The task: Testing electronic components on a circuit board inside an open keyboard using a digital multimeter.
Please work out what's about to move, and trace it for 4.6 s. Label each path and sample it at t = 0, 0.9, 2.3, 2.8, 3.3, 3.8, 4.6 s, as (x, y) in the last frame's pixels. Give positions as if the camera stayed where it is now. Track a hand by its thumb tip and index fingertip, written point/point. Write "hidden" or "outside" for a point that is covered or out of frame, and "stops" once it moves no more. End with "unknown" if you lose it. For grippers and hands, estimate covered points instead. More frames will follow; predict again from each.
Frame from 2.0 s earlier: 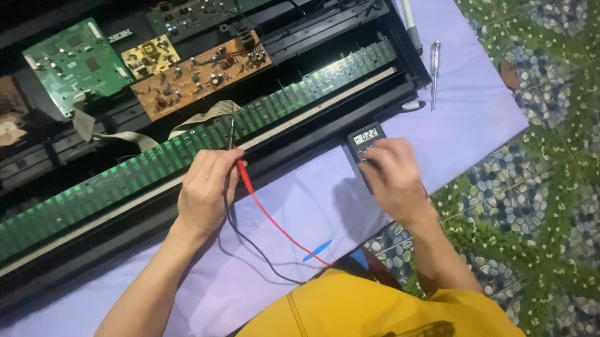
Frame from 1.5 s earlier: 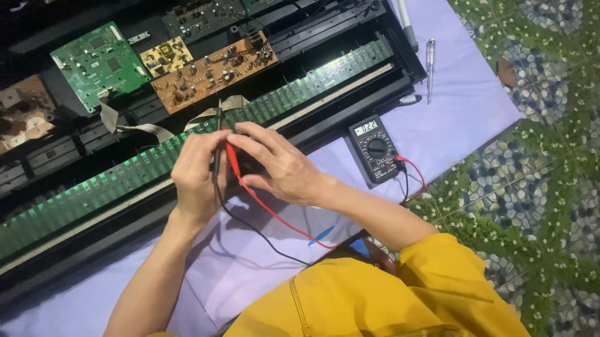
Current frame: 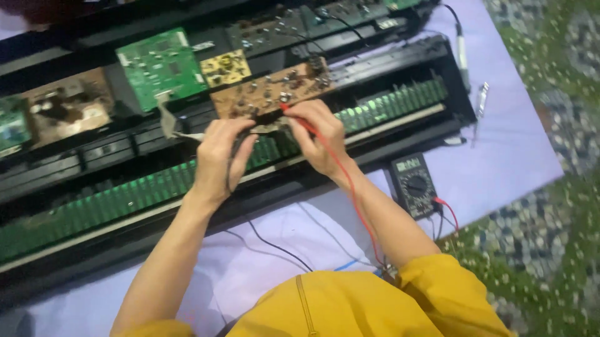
black multimeter probe: (242, 137) (249, 124) (238, 129) (239, 131) (240, 129) (240, 126) (246, 127)

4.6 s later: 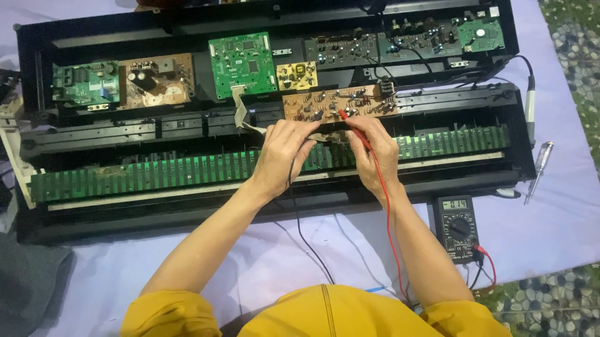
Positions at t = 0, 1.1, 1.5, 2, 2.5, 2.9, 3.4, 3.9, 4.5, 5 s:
right hand: (348, 130)/(346, 119) (357, 130)/(354, 129) (357, 128)/(352, 126) (353, 128)/(349, 124) (348, 131)/(345, 126) (357, 128)/(355, 126) (354, 130)/(352, 125) (356, 129)/(353, 125) (350, 133)/(348, 128) (351, 133)/(348, 129)

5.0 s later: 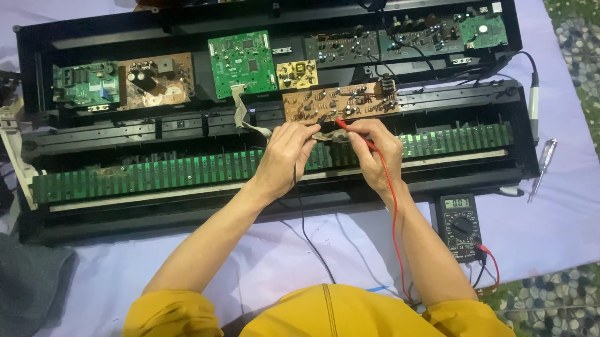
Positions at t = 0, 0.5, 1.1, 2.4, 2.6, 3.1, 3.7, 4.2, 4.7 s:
red multimeter probe: (354, 133) (361, 130) (368, 130) (381, 124) (379, 120) (382, 121) (376, 126) (375, 126) (383, 128)
black multimeter probe: (314, 131) (317, 133) (318, 133) (286, 123) (286, 123) (286, 124) (305, 131) stops
left hand: (317, 138)/(321, 125) (319, 141)/(325, 128) (318, 139)/(325, 128) (288, 123)/(294, 117) (289, 123)/(293, 118) (288, 125)/(293, 122) (311, 137)/(315, 129) stops
right hand: (351, 132)/(348, 128) (358, 126)/(355, 123) (368, 125)/(364, 125) (378, 121)/(377, 118) (375, 120)/(375, 116) (377, 119)/(378, 115) (373, 124)/(372, 121) (374, 122)/(371, 120) (383, 122)/(379, 121)

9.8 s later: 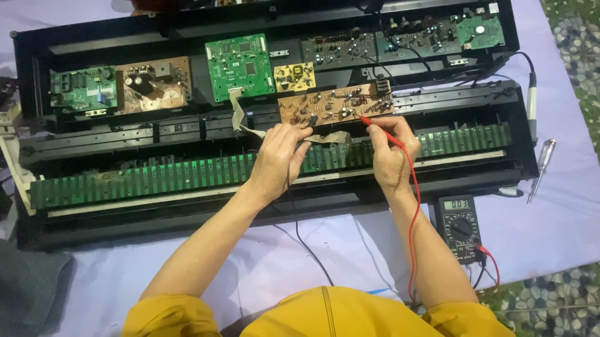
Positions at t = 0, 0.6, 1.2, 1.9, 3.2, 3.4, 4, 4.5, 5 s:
red multimeter probe: (379, 130) (378, 131) (374, 123) (373, 125) (371, 124) (372, 125) (373, 125) (370, 124) (367, 130)
black multimeter probe: (306, 132) (305, 132) (309, 131) (313, 133) (317, 134) (318, 133) (318, 133) (317, 132) (300, 143)
right hand: (372, 127)/(372, 123) (371, 127)/(369, 123) (365, 122)/(366, 115) (367, 122)/(364, 117) (366, 122)/(364, 117) (365, 122)/(364, 117) (365, 123)/(363, 117) (364, 123)/(362, 117) (361, 126)/(358, 123)

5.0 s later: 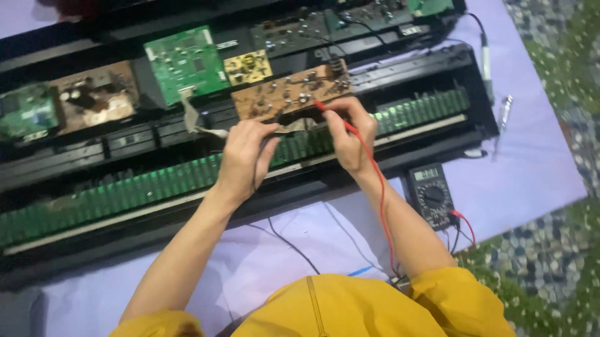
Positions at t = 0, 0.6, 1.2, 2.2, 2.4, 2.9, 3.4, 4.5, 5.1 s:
red multimeter probe: (333, 116) (331, 121) (327, 120) (319, 130) (319, 126) (316, 126) stops
black multimeter probe: (266, 137) (276, 129) (272, 135) (272, 136) (271, 135) (259, 129) (243, 136) (255, 137) (256, 136)
left hand: (281, 137)/(281, 125) (282, 138)/(283, 126) (280, 139)/(279, 127) (282, 142)/(280, 132) (281, 142)/(279, 132) (268, 136)/(267, 130) (253, 129)/(250, 137) (266, 135)/(262, 138) (269, 139)/(264, 137)
right hand: (327, 113)/(324, 109) (324, 114)/(323, 112) (317, 119)/(316, 111) (313, 127)/(309, 121) stops

